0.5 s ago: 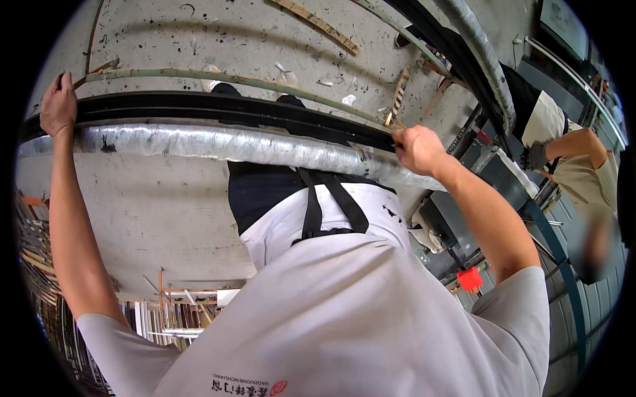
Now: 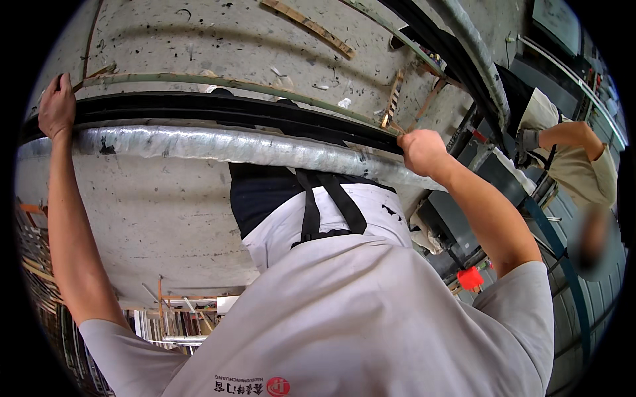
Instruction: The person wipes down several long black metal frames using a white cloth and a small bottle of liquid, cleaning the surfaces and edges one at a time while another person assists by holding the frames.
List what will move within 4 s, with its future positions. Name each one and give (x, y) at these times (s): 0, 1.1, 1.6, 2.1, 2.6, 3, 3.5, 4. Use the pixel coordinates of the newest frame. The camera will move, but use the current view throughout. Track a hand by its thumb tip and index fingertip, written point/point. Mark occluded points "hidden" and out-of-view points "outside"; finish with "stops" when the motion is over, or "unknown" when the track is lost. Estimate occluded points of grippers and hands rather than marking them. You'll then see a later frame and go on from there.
long black metal frame: (248, 112) (259, 113) (258, 114) (256, 118) (268, 117) (272, 121) (267, 118) (262, 116)

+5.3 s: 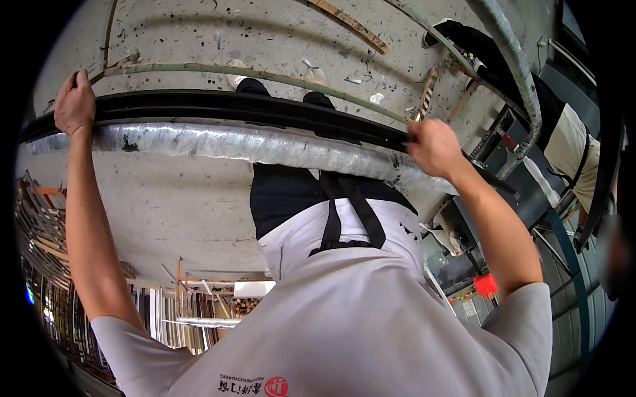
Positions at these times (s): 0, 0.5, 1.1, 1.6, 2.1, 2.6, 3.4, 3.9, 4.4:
long black metal frame: (263, 110) (253, 107) (271, 109) (249, 104) (246, 105) (235, 98) (267, 101) (267, 95) (279, 88)
small silver tool: (407, 144) (415, 148) (418, 151) (280, 115) (394, 144) hidden hidden hidden (420, 166)
right hand: (408, 143)/(407, 139) (408, 148)/(410, 147) (421, 155)/(424, 153) (294, 125)/(300, 130) (386, 140)/(383, 150) (403, 143)/(397, 148) (422, 150)/(417, 149) (422, 157)/(416, 156) (415, 172)/(418, 165)

